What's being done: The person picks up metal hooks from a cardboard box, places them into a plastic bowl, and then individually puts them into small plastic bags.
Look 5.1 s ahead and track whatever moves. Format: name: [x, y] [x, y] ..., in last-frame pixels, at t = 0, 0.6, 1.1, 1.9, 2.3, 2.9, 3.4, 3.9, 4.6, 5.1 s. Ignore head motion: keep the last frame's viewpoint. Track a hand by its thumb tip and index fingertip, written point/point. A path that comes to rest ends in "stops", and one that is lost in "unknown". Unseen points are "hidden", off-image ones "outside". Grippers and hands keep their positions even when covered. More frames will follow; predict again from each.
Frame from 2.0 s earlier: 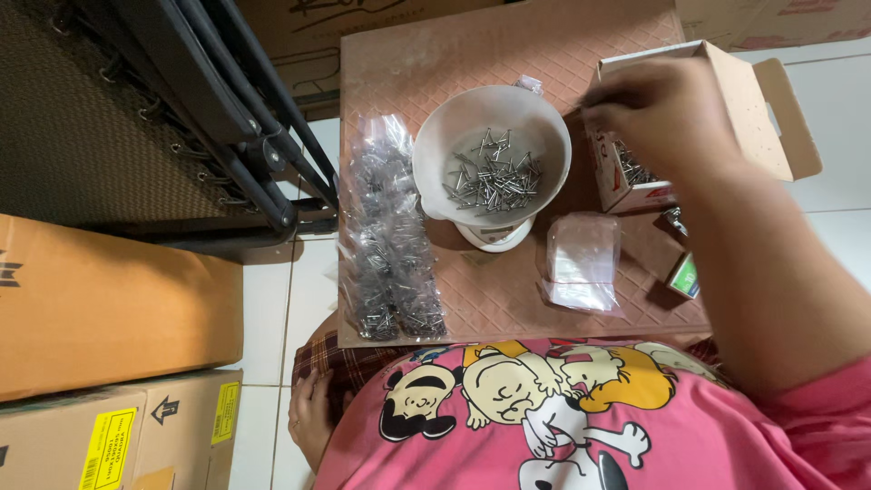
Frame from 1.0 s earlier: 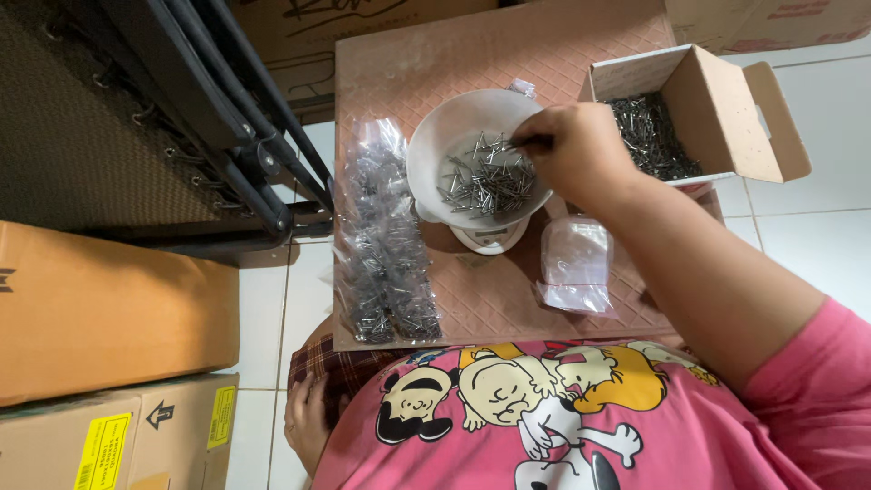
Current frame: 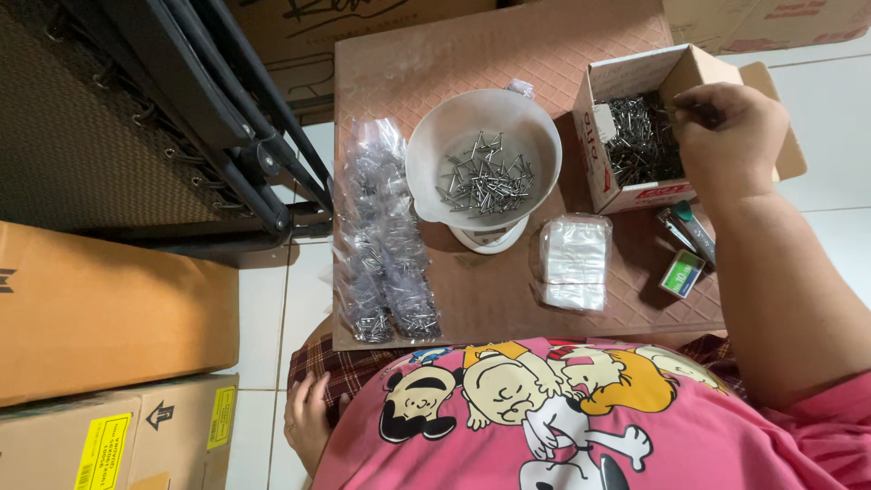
small clear plastic bag: hidden hidden hidden hidden hidden hidden [565, 250] [568, 246] [486, 211] [498, 281]
pinch of metal nails: [676, 112] [673, 108] [498, 142] [506, 130] [665, 110] hidden hidden hidden hidden hidden
left hand: [346, 396]/[326, 375] [346, 396]/[327, 375] [344, 400]/[325, 375] [344, 400]/[324, 377] [343, 396]/[325, 376] [343, 399]/[325, 377] [344, 396]/[325, 375] [330, 401]/[312, 384] [513, 239]/[495, 227] [493, 283]/[495, 273]
right hand: [684, 117]/[678, 103] [682, 112]/[676, 99] [520, 150]/[494, 140] [523, 139]/[507, 125] [678, 113]/[676, 100] [599, 237]/[587, 241] [564, 268]/[562, 252] [574, 248]/[573, 243] [515, 190]/[515, 187] [492, 273]/[491, 258]

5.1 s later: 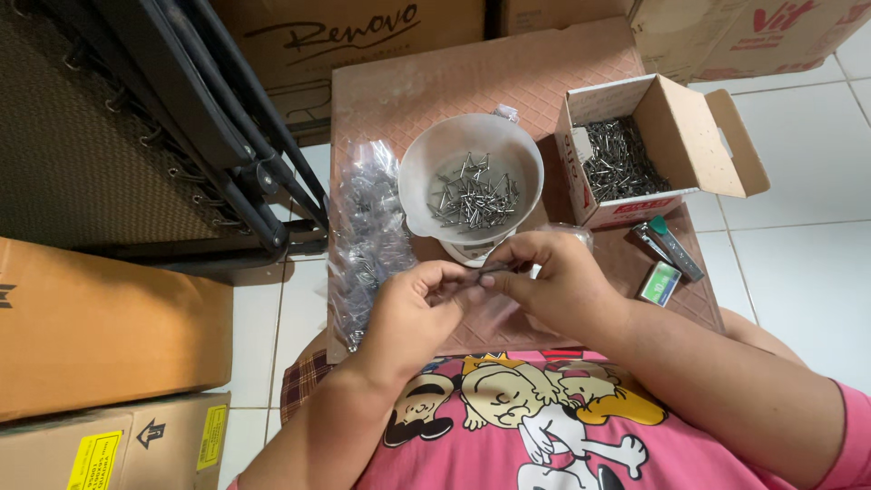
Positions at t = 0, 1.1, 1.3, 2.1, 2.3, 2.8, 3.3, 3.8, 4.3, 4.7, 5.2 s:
small clear plastic bag: [486, 290] [480, 300] [484, 298] [477, 325] [478, 309] [425, 172] [449, 180] [454, 174] [457, 180] [457, 176] [450, 181]
left hand: [481, 292]/[483, 283] [482, 298]/[486, 295] [483, 302]/[484, 288] [475, 322]/[459, 328] [472, 306]/[471, 302] [399, 170]/[428, 162] [430, 181]/[450, 169] [443, 179]/[457, 164] [451, 180]/[462, 163] [445, 184]/[457, 168] [436, 189]/[448, 166]
right hand: [480, 283]/[479, 269] [495, 290]/[488, 280] [507, 285]/[500, 275] [486, 341]/[503, 342] [476, 329]/[497, 331] [474, 201]/[465, 176] [484, 204]/[478, 196] [476, 150]/[470, 132] [463, 171]/[456, 156] [465, 162]/[454, 147] [488, 204]/[485, 194]

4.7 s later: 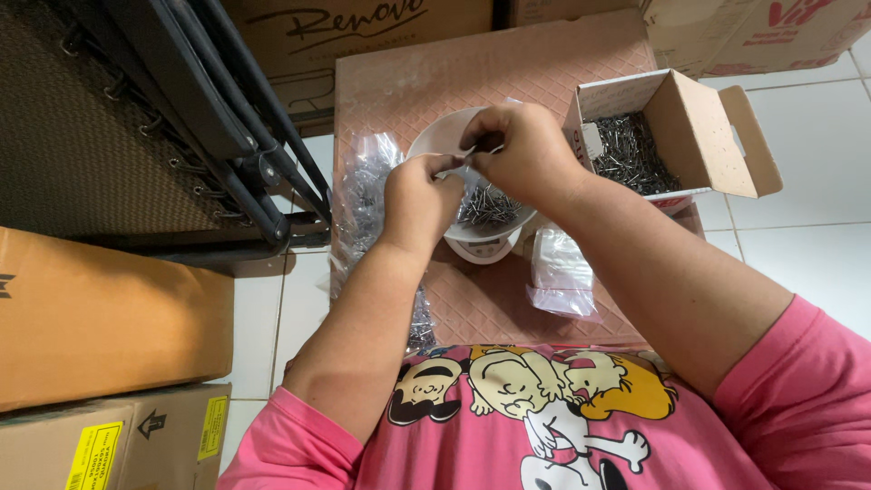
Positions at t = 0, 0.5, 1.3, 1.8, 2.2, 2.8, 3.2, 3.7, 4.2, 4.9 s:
small clear plastic bag: [464, 174] [457, 179] [463, 177] [451, 178] [454, 177] [466, 180] [466, 181] [445, 175] [453, 177] [467, 186]
left hand: [452, 182]/[464, 166] [443, 187]/[455, 163] [456, 185]/[465, 164] [440, 185]/[449, 161] [444, 186]/[453, 161] [459, 182]/[467, 163] [461, 185]/[465, 166] [431, 177]/[436, 151] [441, 183]/[446, 158] [459, 187]/[465, 166]
right hand: [473, 159]/[462, 145] [494, 202]/[491, 192] [472, 172]/[464, 153] [492, 221]/[492, 193] [497, 198]/[491, 190] [472, 158]/[466, 141] [468, 167]/[457, 149] [480, 230]/[461, 200] [496, 196]/[491, 188] [471, 171]/[460, 155]

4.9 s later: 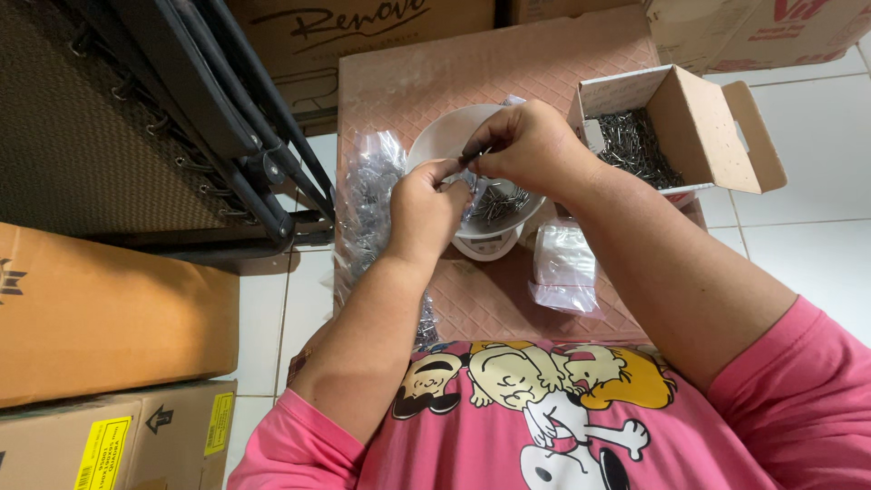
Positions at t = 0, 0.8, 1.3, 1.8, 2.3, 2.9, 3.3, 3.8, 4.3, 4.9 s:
small clear plastic bag: [467, 184] [452, 175] [456, 177] [463, 181] [461, 178] [420, 169] [439, 171] [461, 183] [464, 186] [468, 192]
left hand: [460, 184]/[465, 163] [438, 186]/[442, 157] [442, 184]/[449, 156] [450, 187]/[457, 161] [447, 185]/[452, 160] [408, 173]/[407, 141] [428, 179]/[430, 148] [452, 185]/[456, 159] [456, 190]/[460, 163] [460, 190]/[468, 162]
right hand: [471, 168]/[460, 153] [507, 211]/[507, 190] [495, 196]/[494, 181] [470, 170]/[462, 152] [466, 161]/[452, 145] [446, 207]/[443, 191] [493, 208]/[486, 198] [505, 177]/[493, 171] [501, 166]/[494, 152] [475, 187]/[466, 176]

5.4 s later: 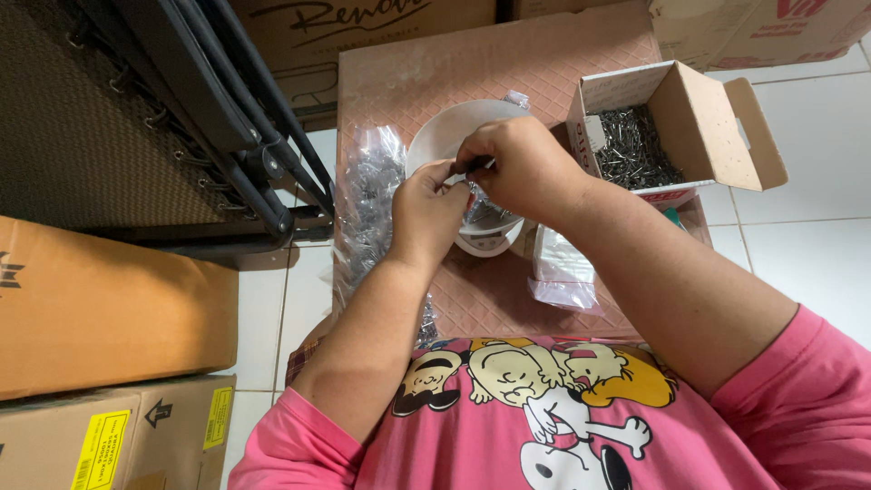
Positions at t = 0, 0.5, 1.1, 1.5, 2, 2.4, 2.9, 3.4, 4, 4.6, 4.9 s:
small clear plastic bag: [468, 188] [455, 173] [456, 174] [462, 179] [469, 184] [459, 179] [447, 172] [455, 177] [470, 181] [471, 186] [461, 176]
left hand: [460, 183]/[465, 160] [442, 181]/[446, 151] [445, 185]/[448, 153] [453, 184]/[457, 154] [459, 184]/[462, 159] [444, 184]/[451, 150] [435, 179]/[439, 147] [444, 183]/[448, 153] [456, 185]/[468, 151] [456, 184]/[462, 155] [443, 183]/[448, 149]
right hand: [469, 177]/[457, 168] [517, 190]/[487, 181] [502, 188]/[495, 182] [499, 159]/[496, 143] [472, 172]/[465, 159] [492, 149]/[482, 137] [495, 193]/[484, 190] [501, 196]/[494, 188] [475, 155]/[473, 146] [465, 171]/[462, 155] [509, 176]/[502, 170]

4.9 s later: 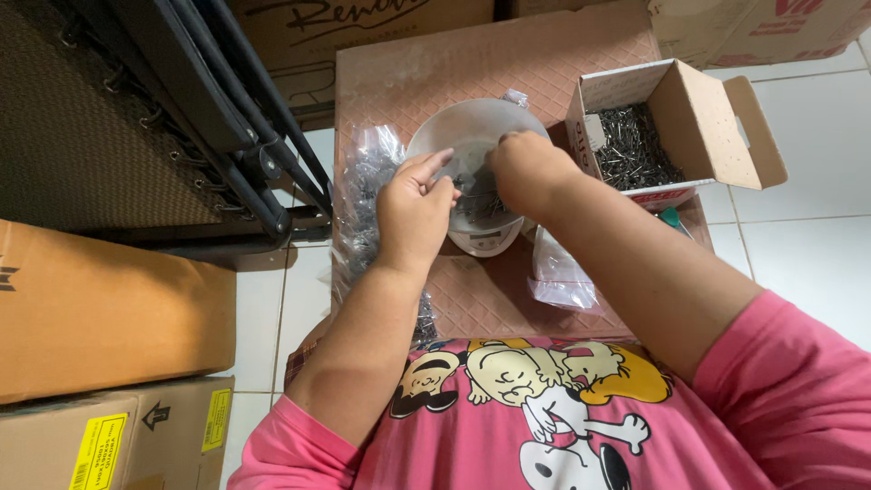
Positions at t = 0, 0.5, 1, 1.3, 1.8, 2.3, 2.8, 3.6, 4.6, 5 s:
small clear plastic bag: [460, 177] [453, 177] [456, 178] [465, 183] [451, 177] [456, 178] [467, 184] [439, 175] [459, 184] [464, 184]
left hand: [442, 184]/[447, 149] [438, 183]/[443, 148] [445, 185]/[450, 152] [449, 185]/[454, 151] [438, 184]/[440, 147] [442, 184]/[447, 150] [455, 185]/[458, 156] [429, 178]/[431, 143] [450, 191]/[463, 167] [450, 191]/[460, 164]
right hand: [509, 176]/[501, 170] [495, 212]/[489, 189] [496, 182]/[490, 173] [469, 172]/[463, 154] [491, 211]/[493, 181] [495, 197]/[497, 183] [462, 166]/[454, 148] [471, 218]/[463, 205] [527, 187]/[511, 186] [479, 173]/[467, 162]

